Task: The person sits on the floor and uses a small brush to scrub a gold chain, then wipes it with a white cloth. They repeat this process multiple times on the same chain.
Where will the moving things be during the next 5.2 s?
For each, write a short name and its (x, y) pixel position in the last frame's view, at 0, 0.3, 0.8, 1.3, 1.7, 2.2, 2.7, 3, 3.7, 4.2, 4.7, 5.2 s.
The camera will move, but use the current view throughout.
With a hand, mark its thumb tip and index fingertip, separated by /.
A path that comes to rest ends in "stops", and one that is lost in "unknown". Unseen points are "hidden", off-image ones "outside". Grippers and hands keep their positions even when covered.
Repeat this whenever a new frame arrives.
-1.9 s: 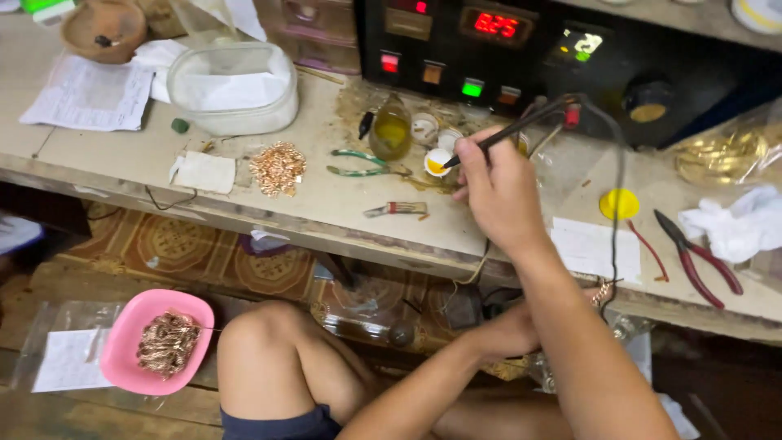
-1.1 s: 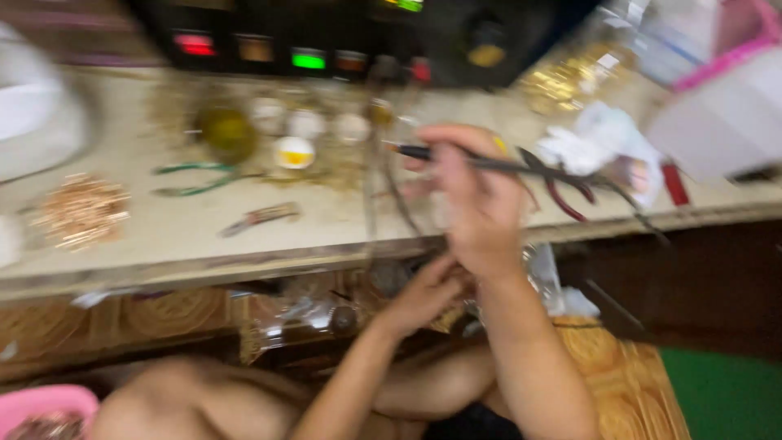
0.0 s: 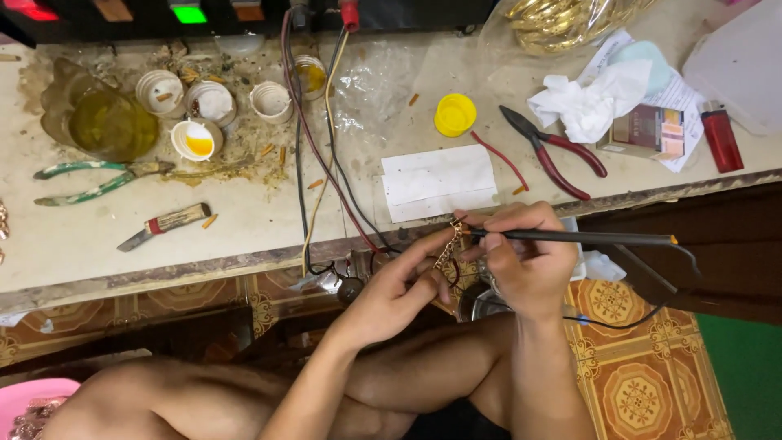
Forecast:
black corded brush pen: (572, 237) (569, 236) (570, 237) (568, 237) (568, 238) (567, 237) (570, 239) (573, 238) (568, 240) (635, 225) (554, 260) (477, 292)
gold link chain: (450, 247) (448, 246) (449, 248) (448, 248) (449, 245) (448, 245) (449, 247) (450, 246) (449, 247) (447, 252) (449, 246) (441, 264)
crumpled white cloth: (589, 100) (589, 100) (589, 100) (589, 100) (589, 100) (589, 100) (589, 100) (589, 100) (589, 100) (589, 100) (606, 89) (454, 238)
right hand: (486, 230)/(491, 229) (483, 231)/(487, 230) (486, 232)/(489, 229) (485, 233)/(489, 229) (484, 229)/(485, 229) (484, 230)/(484, 226) (482, 231)/(485, 228) (489, 232)/(489, 229) (484, 234)/(486, 229) (607, 183)/(591, 183) (631, 95)/(636, 84) (450, 252)/(455, 231)

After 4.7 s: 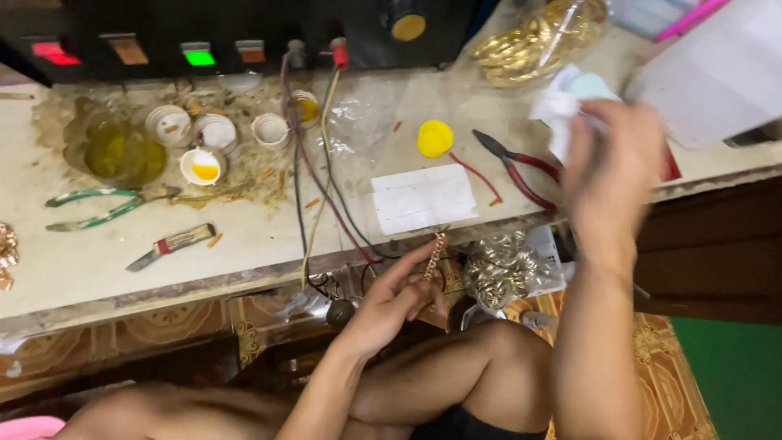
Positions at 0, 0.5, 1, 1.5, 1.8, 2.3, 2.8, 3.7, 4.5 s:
black corded brush pen: (528, 259) (463, 292) (459, 296) (460, 301) (518, 301) (460, 299) (500, 291) (463, 290) (597, 200)
gold link chain: (435, 254) (429, 271) (433, 269) (431, 265) (431, 255) (425, 268) (431, 255) (430, 263) (435, 251)
crumpled white cloth: (560, 112) (439, 243) (446, 245) (443, 256) (490, 264) (438, 254) (479, 247) (444, 244) (552, 115)
right hand: (581, 117)/(584, 108) (437, 257)/(440, 237) (456, 256)/(445, 243) (445, 265)/(444, 254) (495, 266)/(499, 252) (450, 268)/(437, 255) (482, 252)/(476, 240) (455, 255)/(443, 241) (593, 149)/(627, 104)

